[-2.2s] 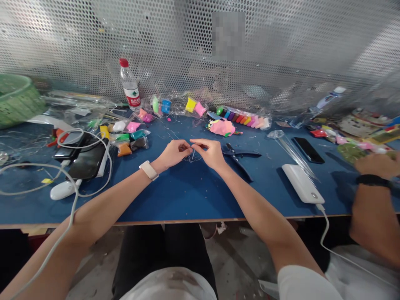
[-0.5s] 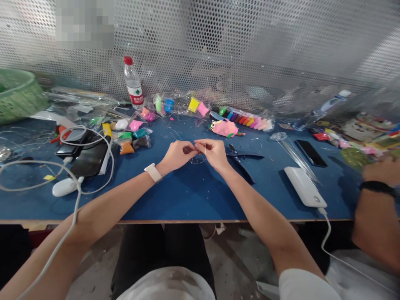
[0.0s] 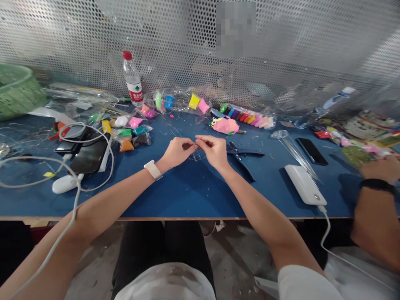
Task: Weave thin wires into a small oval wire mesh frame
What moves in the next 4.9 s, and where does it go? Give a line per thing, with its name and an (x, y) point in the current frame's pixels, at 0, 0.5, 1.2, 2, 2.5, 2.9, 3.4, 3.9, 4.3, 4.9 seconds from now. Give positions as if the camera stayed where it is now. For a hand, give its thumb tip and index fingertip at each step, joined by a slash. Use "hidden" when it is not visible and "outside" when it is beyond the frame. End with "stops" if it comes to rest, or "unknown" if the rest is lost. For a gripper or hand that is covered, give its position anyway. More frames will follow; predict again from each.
small oval wire mesh frame: (197, 154) (197, 154) (195, 155) (193, 153) (194, 151) (196, 150) (197, 148) (196, 148) (197, 147) (199, 142)
right hand: (194, 139)/(193, 138) (194, 144)/(192, 137) (195, 143)/(193, 145) (192, 142)/(192, 144) (196, 140)/(193, 140) (197, 139)/(194, 138) (197, 139)/(195, 139) (196, 139)/(194, 139) (195, 139)/(197, 139) (200, 134)/(199, 135)

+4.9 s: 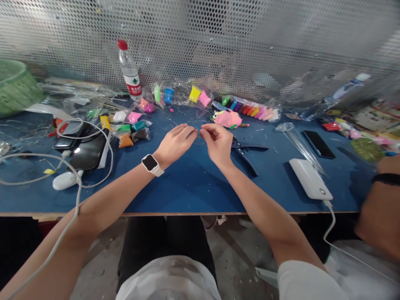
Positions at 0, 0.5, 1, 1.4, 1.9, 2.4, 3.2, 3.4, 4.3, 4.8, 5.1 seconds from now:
small oval wire mesh frame: (199, 137) (199, 138) (196, 144) (196, 145) (194, 149) (195, 158) (191, 141) stops
left hand: (193, 135)/(196, 138) (193, 132)/(197, 136) (194, 137)/(195, 140) (194, 139)/(194, 142) (193, 143)/(195, 145) (194, 153)/(196, 155) (187, 136)/(187, 138) (190, 135)/(188, 136) (193, 136)/(190, 137) (194, 134)/(193, 134) (195, 133)/(191, 133)
right hand: (200, 127)/(200, 129) (201, 127)/(199, 127) (199, 131)/(195, 133) (196, 133)/(195, 134) (195, 137)/(194, 139) (195, 148)/(196, 148) (194, 140)/(193, 139) (196, 138)/(194, 138) stops

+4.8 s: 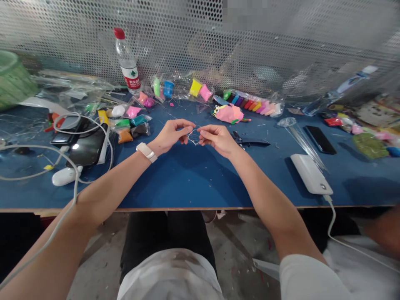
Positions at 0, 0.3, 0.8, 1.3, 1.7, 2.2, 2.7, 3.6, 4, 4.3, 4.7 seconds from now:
small oval wire mesh frame: (195, 137) (195, 137) (199, 144) (199, 139) (200, 141) (200, 139) (200, 139) (200, 142) stops
left hand: (195, 129)/(194, 128) (196, 127)/(193, 128) (195, 125)/(191, 128) (200, 135)/(196, 134) (197, 134)/(196, 134) (197, 134)/(196, 134) stops

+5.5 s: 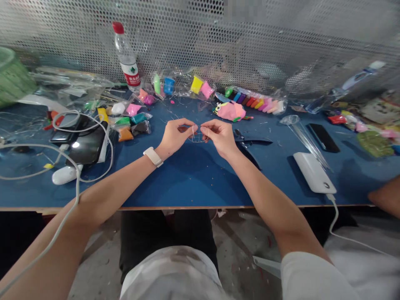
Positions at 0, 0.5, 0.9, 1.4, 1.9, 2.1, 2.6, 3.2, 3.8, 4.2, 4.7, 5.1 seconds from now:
small oval wire mesh frame: (198, 135) (199, 138) (199, 138) (200, 138) (199, 137) (199, 137) (199, 138) (198, 142) (205, 128) (204, 129) (206, 131) (201, 137)
left hand: (196, 127)/(196, 129) (196, 130)/(196, 133) (195, 129)/(199, 131) (196, 129)/(200, 128) (195, 127)/(195, 127) (196, 127)/(196, 131) (195, 129)/(196, 132) (193, 134)/(194, 137) (199, 132)/(203, 132) (200, 128)/(205, 124) (201, 131)/(207, 129) (199, 128)/(204, 127)
right hand: (197, 128)/(201, 128) (196, 129)/(198, 134) (195, 128)/(198, 135) (196, 126)/(198, 135) (195, 125)/(197, 134) (195, 125)/(197, 135) (195, 128)/(196, 136) (197, 136)/(193, 139) (208, 118)/(205, 124) (207, 120)/(202, 123) (204, 121)/(202, 127) (200, 129)/(199, 133)

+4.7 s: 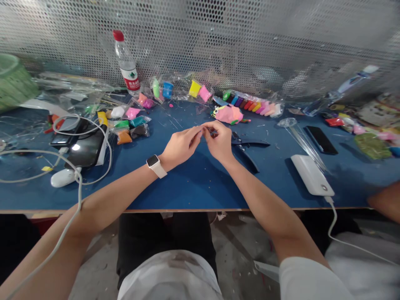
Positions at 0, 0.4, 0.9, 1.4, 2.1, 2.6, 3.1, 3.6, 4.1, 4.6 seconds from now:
small oval wire mesh frame: (203, 133) (199, 140) (197, 139) (197, 140) (191, 135) (192, 138) (193, 138) (191, 138) (192, 137) (194, 139)
left hand: (198, 134)/(204, 132) (197, 131)/(201, 129) (193, 129)/(197, 133) (192, 129)/(197, 132) (183, 135)/(184, 137) (187, 136)/(184, 141) (188, 134)/(185, 141) (186, 134)/(185, 140) (186, 134)/(188, 137) (190, 133)/(187, 136)
right hand: (201, 124)/(199, 129) (196, 132)/(196, 136) (195, 131)/(196, 136) (195, 131)/(195, 136) (195, 134)/(195, 136) (195, 137)/(194, 138) (198, 134)/(195, 135) (196, 133)/(196, 132) (196, 132)/(195, 131) (198, 134)/(197, 136)

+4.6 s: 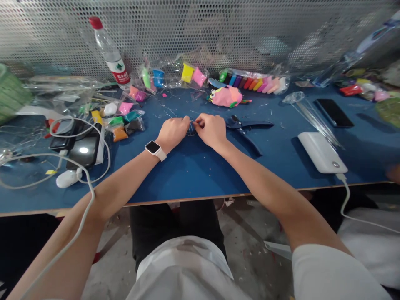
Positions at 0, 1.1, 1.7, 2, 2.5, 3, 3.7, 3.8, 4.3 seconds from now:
left hand: (186, 123)/(185, 126) (183, 131)/(186, 131) (189, 132)/(190, 132) (191, 132)/(193, 132) (193, 128)/(199, 124) (191, 125)/(197, 120) (189, 121)/(193, 116) stops
right hand: (194, 123)/(194, 125) (195, 123)/(192, 124) (187, 117)/(198, 124) (188, 117)/(197, 125) (185, 115)/(199, 126) (188, 112)/(197, 127) (188, 119)/(190, 125) stops

